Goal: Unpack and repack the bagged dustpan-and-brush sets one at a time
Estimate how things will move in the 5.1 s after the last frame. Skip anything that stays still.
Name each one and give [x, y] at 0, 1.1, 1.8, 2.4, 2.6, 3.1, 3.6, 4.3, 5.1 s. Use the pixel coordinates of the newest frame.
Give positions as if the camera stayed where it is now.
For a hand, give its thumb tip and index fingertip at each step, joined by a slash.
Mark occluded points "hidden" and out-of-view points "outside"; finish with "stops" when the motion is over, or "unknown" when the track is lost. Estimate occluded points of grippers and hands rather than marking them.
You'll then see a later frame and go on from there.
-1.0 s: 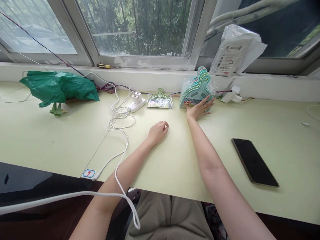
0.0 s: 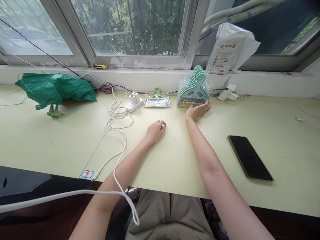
light green dustpan: [158, 98] [158, 119] [171, 125] [167, 121] [165, 118] [172, 121] [171, 122] [177, 121] [175, 126]
light green brush with gray bristles: [158, 97] [158, 118] [170, 123] [166, 120] [164, 116] [171, 119] [170, 120] [175, 119] [174, 124]
clear plastic bag: [158, 100] [158, 120] [172, 127] [169, 124] [167, 121] [174, 123] [168, 123] [155, 115] [160, 111]
colorful paper label strip: [158, 103] [157, 127] [172, 135] [169, 132] [169, 127] [177, 131] [179, 133] [183, 130] [198, 121]
left hand: [163, 127]/[166, 126] [145, 118]/[143, 113] [160, 123]/[162, 116] [159, 120]/[159, 114] [151, 116]/[155, 114] [156, 118]/[160, 118] [145, 114]/[151, 113] [147, 115]/[156, 118] [165, 125]/[166, 124]
right hand: [196, 105]/[206, 100] [165, 131]/[163, 132] [185, 129]/[183, 119] [180, 131]/[176, 121] [170, 134]/[168, 135] [182, 123]/[186, 122] [183, 123]/[186, 120] [188, 122]/[189, 120] [209, 118]/[200, 118]

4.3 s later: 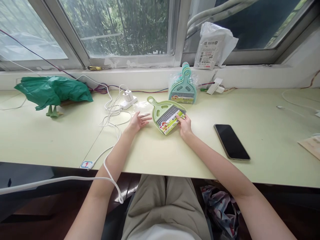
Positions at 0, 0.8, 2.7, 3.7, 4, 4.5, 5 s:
light green dustpan: [167, 115] [166, 120] [166, 127] [160, 128] stops
light green brush with gray bristles: [166, 113] [165, 118] hidden [185, 130] [185, 130] [187, 128] [187, 128]
colorful paper label strip: [171, 122] [185, 114] [220, 112] stops
left hand: [140, 111]/[148, 114] [156, 119]/[158, 118] [155, 118]/[157, 123] [149, 118]/[149, 121] [148, 118]/[149, 121] [142, 117]/[144, 120] [143, 117]/[145, 120]
right hand: [176, 115]/[178, 113] [196, 110]/[188, 111] unknown

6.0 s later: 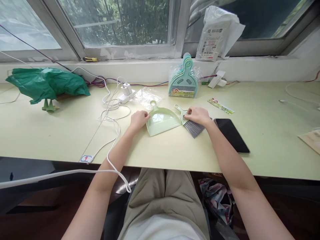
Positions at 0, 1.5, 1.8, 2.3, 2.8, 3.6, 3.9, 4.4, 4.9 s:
light green dustpan: [162, 120] [178, 126] [177, 127] [176, 127] [176, 127] [177, 126] [177, 126] [177, 125] [173, 119]
light green brush with gray bristles: [190, 121] [177, 124] [176, 125] [175, 126] [176, 126] [177, 126] [177, 126] [177, 125] [173, 119]
left hand: [149, 116]/[147, 120] [165, 125]/[167, 124] [158, 121]/[163, 119] [158, 122]/[164, 121] [158, 122]/[164, 121] [159, 123]/[164, 122] [159, 124]/[163, 123] [160, 122]/[165, 122] [163, 114]/[164, 107]
right hand: [186, 116]/[188, 115] [171, 121]/[173, 119] [170, 122]/[171, 121] [169, 123]/[170, 121] [169, 123]/[170, 121] [170, 124]/[171, 122] [170, 124]/[171, 122] [170, 122]/[171, 121] [171, 112]/[173, 112]

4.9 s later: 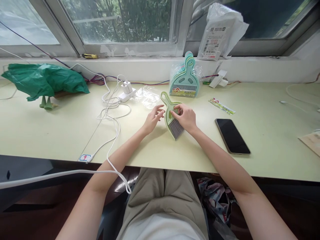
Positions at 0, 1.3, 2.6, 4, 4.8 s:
light green dustpan: [174, 118] [168, 113] [161, 110] [166, 107] [166, 107]
light green brush with gray bristles: [174, 118] [168, 113] [162, 109] [164, 105] [165, 106]
colorful paper label strip: [222, 106] [203, 107] [174, 105] [171, 112] [171, 113]
left hand: [164, 113]/[165, 106] [164, 117]/[163, 109] [161, 110]/[158, 104] [160, 116]/[158, 102] [161, 117]/[161, 104]
right hand: [172, 111]/[174, 111] [204, 107]/[203, 108] [175, 107]/[174, 99] [187, 102]/[187, 96] [184, 102]/[183, 103]

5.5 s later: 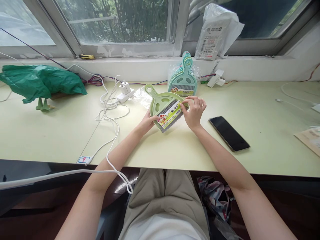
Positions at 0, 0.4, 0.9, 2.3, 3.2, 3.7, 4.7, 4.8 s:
light green dustpan: [166, 109] [166, 109] [165, 109] [162, 107] [164, 107] [181, 99] [178, 104] [177, 104]
light green brush with gray bristles: [164, 107] [164, 108] [163, 107] [161, 106] [163, 105] [180, 98] [177, 103] [176, 102]
clear plastic bag: [142, 98] [142, 98] [142, 98] [142, 98] [142, 98] [148, 100] [147, 106] [147, 106]
colorful paper label strip: [170, 114] [170, 114] [169, 115] [168, 112] [169, 111] [184, 105] [181, 107] [181, 107]
left hand: [161, 118]/[160, 105] [162, 119]/[161, 104] [162, 118]/[160, 105] [159, 115]/[156, 103] [149, 102]/[156, 104] [149, 113]/[148, 104] [143, 109]/[148, 104] [145, 110]/[149, 103]
right hand: [182, 103]/[182, 104] [181, 104]/[181, 101] [180, 104]/[180, 102] [168, 115]/[168, 114] [169, 115]/[170, 113] [182, 109]/[184, 105] [180, 111]/[182, 109] [180, 111]/[182, 109]

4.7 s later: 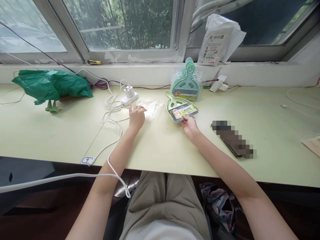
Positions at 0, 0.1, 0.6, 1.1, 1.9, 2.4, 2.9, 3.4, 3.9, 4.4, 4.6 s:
light green dustpan: [181, 108] [180, 108] [173, 112] [170, 114] [170, 111] [170, 108] [168, 106] [170, 105] stops
light green brush with gray bristles: [179, 107] [179, 107] [171, 111] [169, 114] [168, 110] [168, 107] [166, 104] [169, 103] stops
clear plastic bag: [150, 110] [151, 110] [148, 108] [146, 107] [149, 101] [158, 97] [160, 96] [163, 101] [170, 103] stops
colorful paper label strip: [183, 111] [183, 111] [178, 114] [176, 115] [175, 113] [173, 111] [174, 110] [175, 111] [177, 109] [176, 111] [176, 111]
left hand: [146, 112]/[152, 108] [148, 113]/[152, 107] [150, 119]/[152, 115] [144, 119]/[146, 108] [149, 119]/[153, 106] [158, 115]/[162, 106] [156, 108]/[159, 107] [165, 116]/[169, 113] [172, 127]/[176, 122] [166, 117]/[167, 111] [165, 118]/[166, 113]
right hand: [183, 115]/[185, 113] [183, 115]/[185, 113] [179, 117]/[179, 115] [177, 118]/[176, 115] [174, 116]/[175, 115] stops

